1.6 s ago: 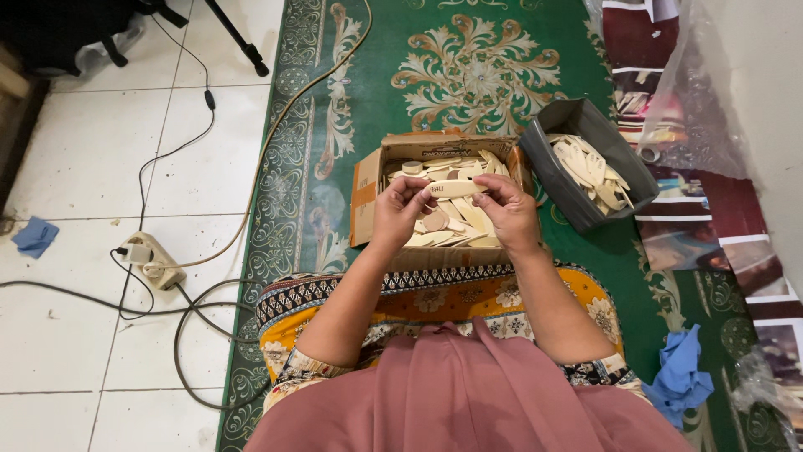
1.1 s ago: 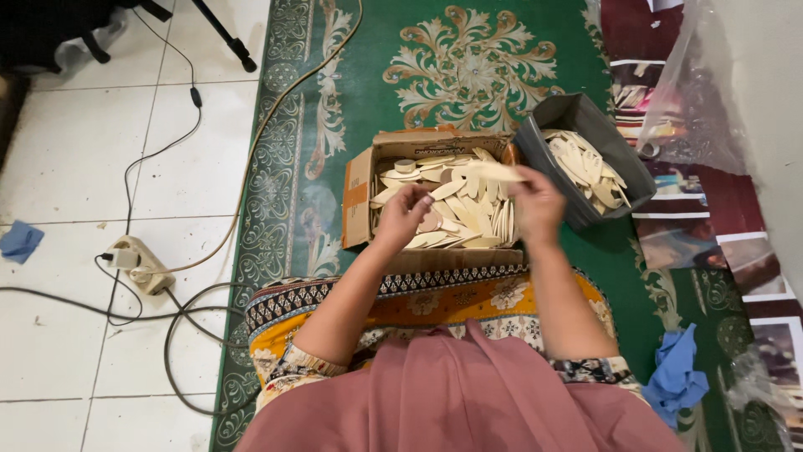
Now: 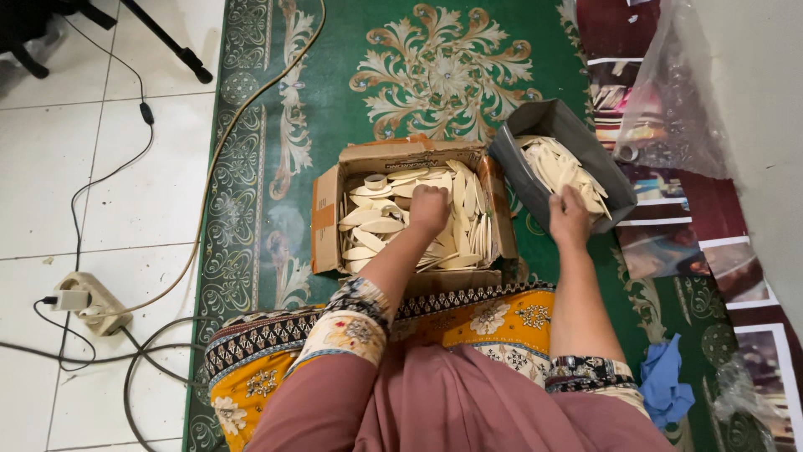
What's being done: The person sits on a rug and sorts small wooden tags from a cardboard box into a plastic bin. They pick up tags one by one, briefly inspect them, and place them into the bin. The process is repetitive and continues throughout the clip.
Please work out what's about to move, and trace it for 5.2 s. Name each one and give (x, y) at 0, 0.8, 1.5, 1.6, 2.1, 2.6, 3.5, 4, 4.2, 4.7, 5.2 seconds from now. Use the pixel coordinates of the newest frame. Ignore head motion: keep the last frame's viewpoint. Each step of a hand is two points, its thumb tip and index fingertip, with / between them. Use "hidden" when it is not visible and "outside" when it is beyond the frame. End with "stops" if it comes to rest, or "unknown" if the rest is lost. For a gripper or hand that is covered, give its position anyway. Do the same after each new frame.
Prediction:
pale oval wooden tag: hidden (436, 200) (413, 207) (413, 208) (415, 209) (521, 190) (587, 197) (580, 201) stops
pale oval wooden tag: hidden hidden hidden hidden hidden hidden hidden (444, 198) (443, 198) (431, 199) (417, 219)
left hand: (447, 206)/(443, 198) (419, 202)/(422, 197) (378, 206)/(386, 194) (378, 206)/(386, 194) (381, 207)/(387, 195) (409, 224)/(415, 217) (450, 210)/(443, 201) (431, 206)/(432, 206) (430, 211)/(433, 207) (421, 210)/(423, 203) (390, 211)/(392, 204)
right hand: (554, 198)/(564, 188) (456, 196)/(450, 178) (438, 203)/(435, 183) (438, 203)/(435, 185) (439, 203)/(436, 186) (535, 203)/(543, 188) (572, 209)/(583, 196) (482, 212)/(478, 199) (449, 218)/(449, 208) (439, 223)/(436, 211) (445, 225)/(441, 205)

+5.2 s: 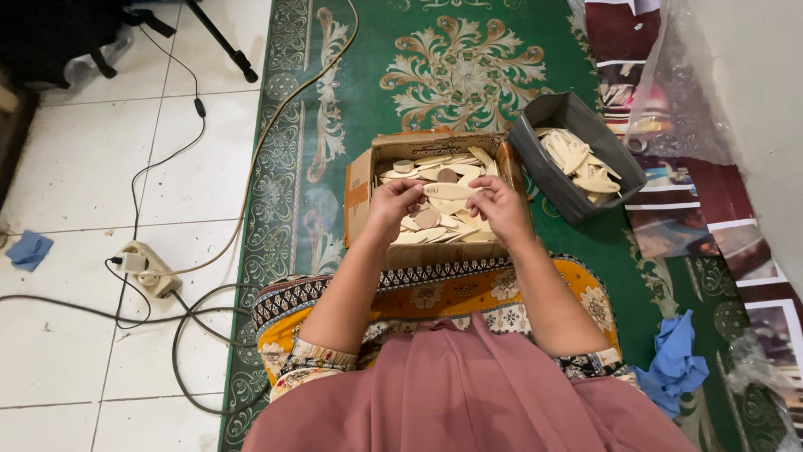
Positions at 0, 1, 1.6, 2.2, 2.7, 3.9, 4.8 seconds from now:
pale oval wooden tag: (448, 191) (453, 191) (601, 175) (595, 181) (590, 177) hidden hidden
pale oval wooden tag: hidden hidden hidden hidden (460, 188) (447, 200) (445, 204)
left hand: (422, 187)/(423, 182) (425, 192)/(426, 188) (463, 207)/(464, 206) (461, 198)/(459, 193) (452, 195)/(452, 190) (422, 193)/(422, 189) (421, 203)/(422, 199)
right hand: (473, 197)/(470, 179) (478, 190)/(475, 180) (604, 194)/(614, 189) (593, 201)/(606, 188) (544, 188)/(563, 164) (468, 211)/(458, 194) (468, 203)/(458, 192)

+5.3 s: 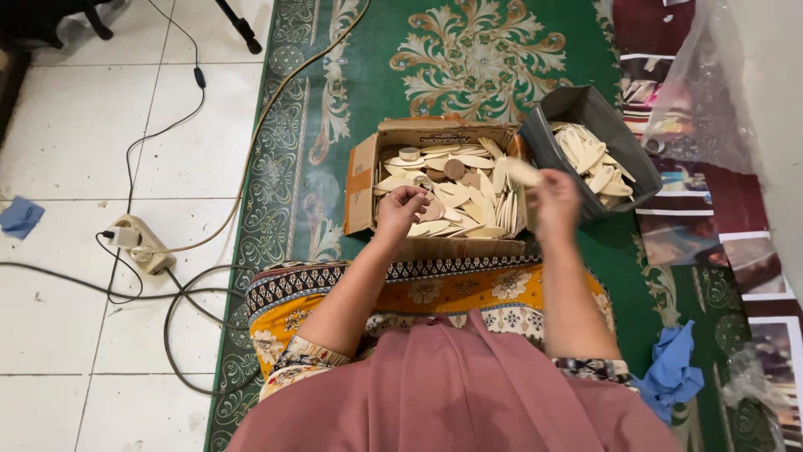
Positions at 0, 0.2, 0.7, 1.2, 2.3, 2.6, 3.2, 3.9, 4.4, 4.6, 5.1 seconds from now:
pale oval wooden tag: (522, 172) (607, 167) (610, 181) (607, 188) hidden hidden hidden hidden hidden hidden hidden
pale oval wooden tag: hidden hidden hidden hidden (472, 193) (459, 196) (452, 197) (448, 199) (610, 180) (615, 176) (609, 180)
left hand: (423, 196)/(425, 192) (428, 196)/(430, 195) (470, 184)/(471, 184) (481, 169)/(479, 161) (463, 177)/(457, 174) (447, 186)/(445, 185) (428, 203)/(430, 199) (426, 203)/(426, 195) (438, 213)/(442, 210) (466, 210)/(467, 207) (497, 176)/(488, 171)
right hand: (536, 186)/(539, 171) (603, 184)/(624, 174) (606, 189)/(624, 181) (596, 202)/(615, 187) (475, 206)/(480, 182) (470, 207)/(467, 192) (479, 196)/(480, 185) (475, 196)/(476, 188) (613, 195)/(627, 190) (612, 189)/(630, 187) (591, 192)/(613, 185)

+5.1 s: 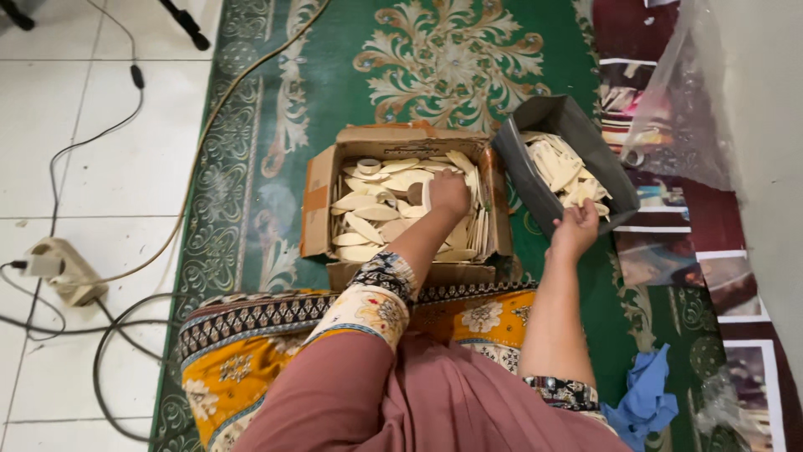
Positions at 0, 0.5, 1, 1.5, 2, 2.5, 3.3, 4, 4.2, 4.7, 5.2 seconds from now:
pale oval wooden tag: hidden hidden (454, 200) (414, 197) (402, 176) (493, 162) hidden hidden hidden hidden hidden
left hand: (470, 190)/(460, 184) (466, 188)/(461, 183) (443, 195)/(444, 199) (390, 200)/(396, 190) (375, 181)/(378, 172) (376, 197)/(379, 188) (463, 192)/(464, 194) (457, 208)/(460, 206) (450, 216)/(456, 211) (435, 242)/(442, 235) (433, 206)/(431, 193)
right hand: (568, 208)/(590, 200) (512, 204)/(530, 183) (470, 201)/(469, 194) (444, 200)/(443, 190) (432, 175)/(429, 163) (513, 177)/(522, 163) (508, 194)/(510, 187) (474, 200)/(482, 192) (476, 198)/(484, 193) (480, 198)/(480, 199) (471, 209)/(463, 189)

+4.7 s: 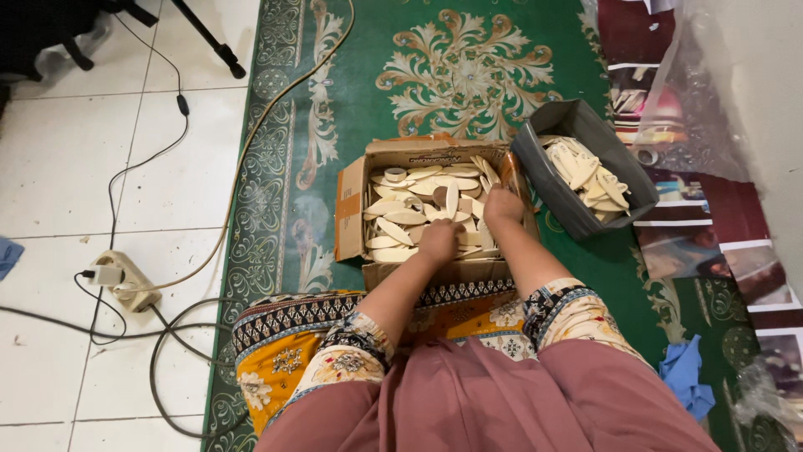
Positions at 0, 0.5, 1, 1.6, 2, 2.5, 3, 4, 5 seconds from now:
pale oval wooden tag: hidden (475, 191) (461, 191) (457, 190) (440, 188) (441, 188) (600, 174) hidden hidden
left hand: (458, 238)/(464, 231) (456, 200)/(454, 190) (450, 199)/(450, 192) (432, 203)/(433, 196) (412, 187)/(412, 181) (413, 188)/(412, 182) (433, 219)/(435, 215) (496, 201)/(498, 196) (445, 224)/(447, 215)
right hand: (498, 194)/(498, 196) (492, 202)/(483, 184) (466, 207)/(469, 174) (465, 197)/(482, 165) (473, 190)/(469, 183) (473, 189)/(469, 183) (605, 188)/(611, 185) (530, 185)/(537, 165) (445, 226)/(446, 217)

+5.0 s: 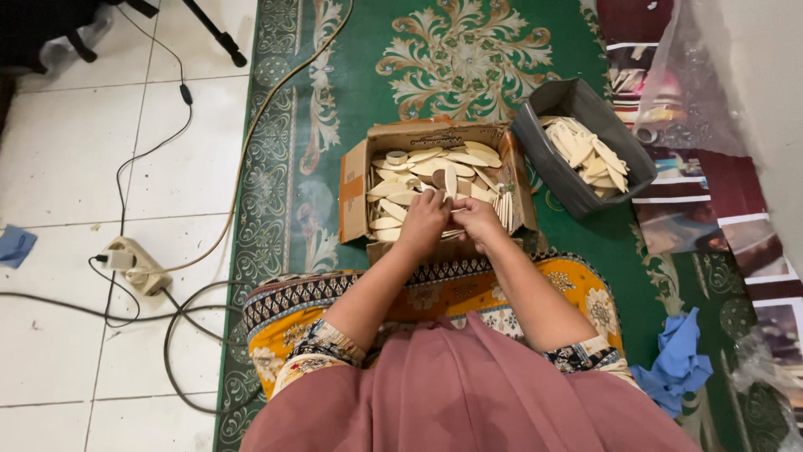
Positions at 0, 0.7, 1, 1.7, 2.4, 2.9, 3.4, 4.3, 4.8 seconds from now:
pale oval wooden tag: (452, 211) (453, 226) (436, 198) (434, 178) (601, 157) (603, 153) (595, 159) stops
left hand: (448, 213)/(450, 203) (452, 214)/(449, 209) (430, 198)/(423, 194) (415, 181)/(415, 180) (447, 216)/(445, 215) (448, 208)/(449, 209) (451, 210)/(452, 207) (421, 173)/(419, 166) (414, 170)/(412, 164)
right hand: (448, 215)/(450, 206) (446, 194)/(448, 181) (454, 201)/(454, 187) (467, 171)/(462, 161) (611, 175)/(618, 167) (605, 171)/(619, 162) (557, 182)/(583, 165) (471, 173)/(468, 163) (469, 167)/(464, 156)

